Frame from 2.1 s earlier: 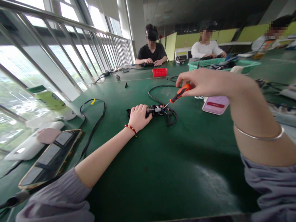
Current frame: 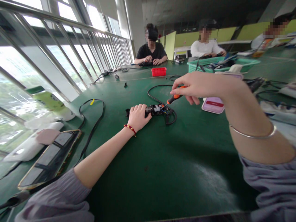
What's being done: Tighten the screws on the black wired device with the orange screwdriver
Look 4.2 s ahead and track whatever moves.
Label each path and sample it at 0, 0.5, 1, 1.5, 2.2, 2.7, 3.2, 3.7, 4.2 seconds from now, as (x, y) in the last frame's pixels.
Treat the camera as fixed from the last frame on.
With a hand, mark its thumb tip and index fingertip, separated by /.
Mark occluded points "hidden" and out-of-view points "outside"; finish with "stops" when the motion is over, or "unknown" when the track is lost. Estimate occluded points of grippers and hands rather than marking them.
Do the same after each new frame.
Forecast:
right hand: (170, 95)/(174, 97) (169, 92)/(177, 101) (171, 88)/(177, 95) (174, 90)/(176, 93) (174, 96)/(177, 99) (172, 96)/(176, 100) (171, 90)/(170, 89) (172, 92)/(172, 89) (173, 95)/(171, 89)

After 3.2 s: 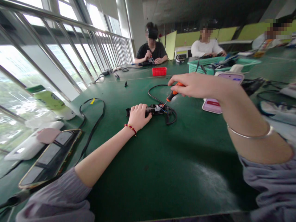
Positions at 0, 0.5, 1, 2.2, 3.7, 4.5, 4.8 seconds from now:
right hand: (171, 90)/(170, 89) (172, 92)/(172, 89) (173, 95)/(171, 89) (173, 92)/(175, 94) (171, 89)/(173, 93) (171, 93)/(176, 98) (177, 93)/(173, 90)

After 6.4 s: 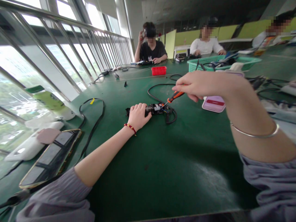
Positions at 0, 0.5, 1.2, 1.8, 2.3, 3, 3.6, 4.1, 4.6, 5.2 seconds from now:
right hand: (172, 91)/(179, 97) (175, 95)/(177, 97) (176, 94)/(177, 95) (176, 91)/(177, 94) (174, 91)/(181, 98) (173, 95)/(176, 94) (179, 95)/(174, 90) (182, 94)/(174, 92) (174, 95)/(171, 91) (176, 91)/(170, 86)

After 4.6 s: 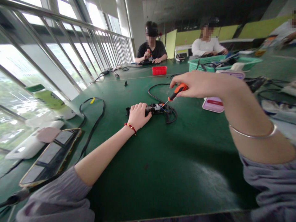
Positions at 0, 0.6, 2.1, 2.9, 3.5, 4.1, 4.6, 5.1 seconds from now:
right hand: (174, 95)/(171, 92) (176, 91)/(170, 86) (173, 93)/(171, 90) (174, 95)/(170, 91) (169, 95)/(168, 94) (168, 90)/(170, 93) (168, 90)/(172, 94) (164, 87)/(169, 92)

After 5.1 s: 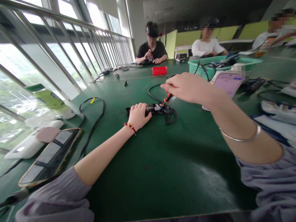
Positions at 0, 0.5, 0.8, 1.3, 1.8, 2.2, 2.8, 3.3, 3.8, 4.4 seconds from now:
orange and black screwdriver: (168, 97) (171, 98) (171, 95) (166, 96) (168, 98) (176, 111) (176, 114) (163, 132) (159, 136) (159, 137)
black wired device: (150, 110) (150, 110) (150, 110) (149, 110) (148, 111) (148, 110) (148, 111) (146, 111) (101, 113) (89, 109)
left hand: (150, 112)/(148, 109) (150, 113)/(147, 109) (149, 113)/(147, 109) (149, 113)/(147, 109) (148, 113)/(145, 109) (148, 113)/(145, 109) (148, 115)/(147, 106) (146, 115)/(145, 106) (104, 116)/(100, 115) (91, 111)/(91, 106)
right hand: (163, 88)/(168, 93) (168, 90)/(173, 96) (170, 95)/(169, 91) (165, 94)/(163, 87) (168, 99)/(163, 85) (177, 112)/(177, 108) (176, 114)/(177, 109) (161, 142)/(161, 138) (161, 148)/(158, 143) (161, 148)/(158, 144)

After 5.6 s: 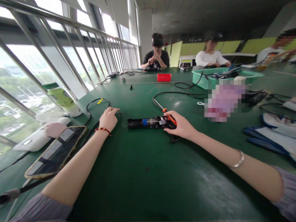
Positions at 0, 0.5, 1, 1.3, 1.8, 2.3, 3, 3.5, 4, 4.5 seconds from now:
orange and black screwdriver: (167, 115) (172, 113) (183, 111) (173, 115) (171, 119) (169, 121) stops
black wired device: (153, 123) (157, 119) (169, 111) (160, 115) (158, 116) (157, 117) stops
left hand: (114, 115)/(120, 110) (122, 117)/(125, 117) (151, 129)/(155, 130) (159, 129)/(160, 131) (154, 120)/(156, 122) (153, 117)/(156, 117) (153, 125)/(152, 127) (152, 126)/(153, 127) (150, 128)/(154, 129) (153, 124)/(156, 124)
right hand: (166, 129)/(165, 117) (169, 125)/(169, 117) (176, 120)/(180, 112) (167, 127)/(171, 118) (169, 131)/(168, 121) (168, 133)/(166, 124) (168, 132)/(165, 123) (169, 133)/(164, 124) (170, 133)/(163, 127) (169, 133)/(163, 126)

